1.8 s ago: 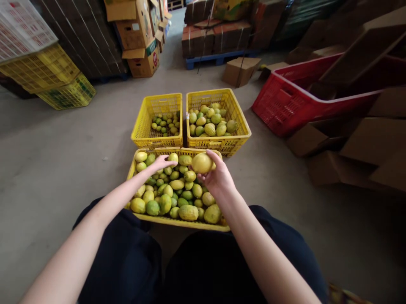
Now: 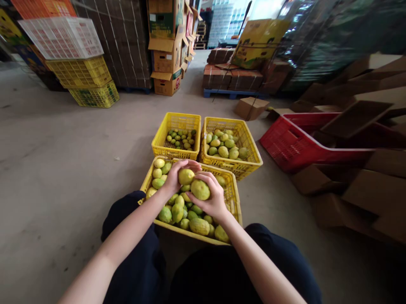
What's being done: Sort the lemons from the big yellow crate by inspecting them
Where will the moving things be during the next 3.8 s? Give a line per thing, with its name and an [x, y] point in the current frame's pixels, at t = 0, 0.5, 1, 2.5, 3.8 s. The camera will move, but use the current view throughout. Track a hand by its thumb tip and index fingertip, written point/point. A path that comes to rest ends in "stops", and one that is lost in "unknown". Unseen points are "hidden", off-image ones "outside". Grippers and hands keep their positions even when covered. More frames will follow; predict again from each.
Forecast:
large oblong yellow lemon: [200, 189] [206, 178] [207, 178] [201, 181] [201, 180]
right hand: [188, 194]/[193, 179] [210, 169]/[210, 166] [211, 165]/[210, 167] [202, 170]/[196, 169] [203, 167]/[200, 170]

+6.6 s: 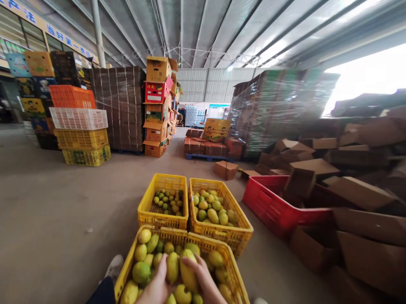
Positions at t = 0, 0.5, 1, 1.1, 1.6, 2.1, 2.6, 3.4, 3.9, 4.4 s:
large oblong yellow lemon: [188, 269] [188, 273] [184, 265] [185, 265] [182, 257] [183, 266] [185, 255] [192, 260] [193, 260] [189, 256]
medium yellow-green lemon: hidden [171, 269] [168, 261] [168, 260] [165, 254] [165, 254] [168, 246] stops
right hand: [185, 255]/[189, 251] [181, 260]/[185, 259] [178, 252]/[182, 251] [178, 254]/[183, 250] [171, 257]/[177, 248] [171, 276]/[174, 252] [185, 241]/[182, 243] [191, 238]/[189, 243] [193, 241]/[188, 244] [190, 243]/[186, 245]

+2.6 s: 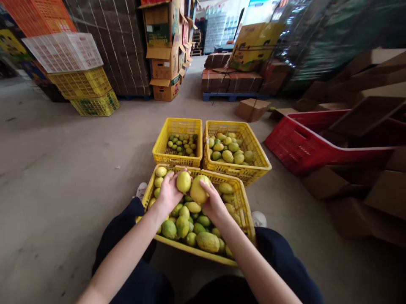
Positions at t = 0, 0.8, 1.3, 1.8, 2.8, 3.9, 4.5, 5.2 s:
large oblong yellow lemon: [200, 189] [206, 192] [207, 192] [204, 189] [205, 179] [229, 183] hidden hidden
left hand: [175, 171]/[184, 169] [177, 173]/[184, 171] [176, 172]/[185, 174] [176, 176]/[186, 176] [188, 176]/[185, 168] [187, 174]/[186, 175] [182, 212]/[174, 204] unknown
right hand: [200, 179]/[197, 180] [206, 176]/[204, 180] [209, 178]/[203, 181] [206, 179]/[201, 181] [200, 186]/[208, 172] [217, 183]/[225, 176] [195, 218]/[205, 212] [218, 178]/[217, 177]

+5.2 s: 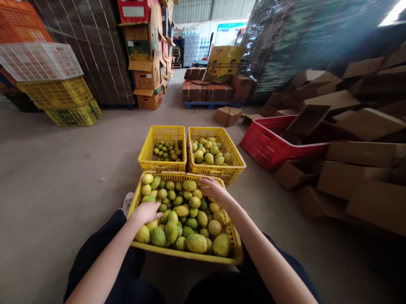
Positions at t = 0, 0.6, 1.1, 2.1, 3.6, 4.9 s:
large round pale yellow lemon: [189, 185] [189, 185] [188, 184] [227, 193] [201, 193] [197, 183]
right hand: [201, 178]/[200, 178] [190, 203]/[192, 197] [185, 189]/[188, 181] [233, 180]/[222, 182] [203, 179]/[196, 184] [201, 178]/[198, 176]

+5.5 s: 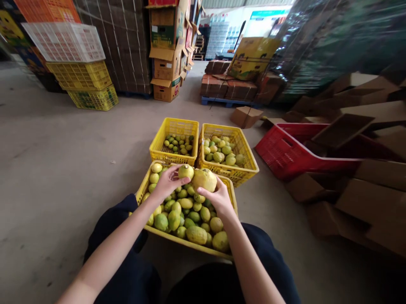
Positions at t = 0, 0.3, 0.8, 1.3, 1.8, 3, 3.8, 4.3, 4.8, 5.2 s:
small yellow lemon: [186, 173] [188, 176] [191, 179] [190, 179] [186, 181] [182, 176] [175, 178] stops
left hand: [192, 179]/[188, 167] [194, 185]/[192, 168] [196, 189]/[195, 169] [196, 188]/[195, 170] [192, 181]/[189, 174] [187, 172]/[186, 170] [175, 169]/[178, 171] stops
right hand: [194, 188]/[201, 174] [197, 192]/[208, 171] [199, 193]/[209, 171] [199, 193]/[209, 172] [196, 194]/[204, 173] [197, 180]/[198, 180] [201, 177]/[199, 180] stops

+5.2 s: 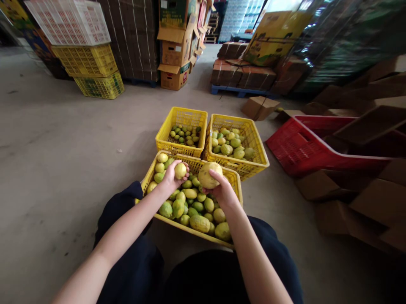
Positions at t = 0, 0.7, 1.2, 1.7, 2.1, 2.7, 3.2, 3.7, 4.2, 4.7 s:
large round pale yellow lemon: [210, 175] [197, 179] [198, 177] [198, 177] [198, 177] [201, 180] [205, 178] [218, 174] [211, 177] [187, 205]
small yellow lemon: [180, 171] [177, 172] [177, 172] [178, 173] [179, 174] [180, 176] [185, 167] [190, 159] hidden hidden
right hand: [207, 169]/[205, 171] [201, 170]/[192, 178] [202, 169]/[193, 175] [202, 168]/[193, 175] [203, 169]/[193, 174] [206, 171]/[197, 177] [209, 169]/[200, 175] [224, 165]/[212, 169] [215, 168]/[205, 174] [186, 191]/[186, 196]

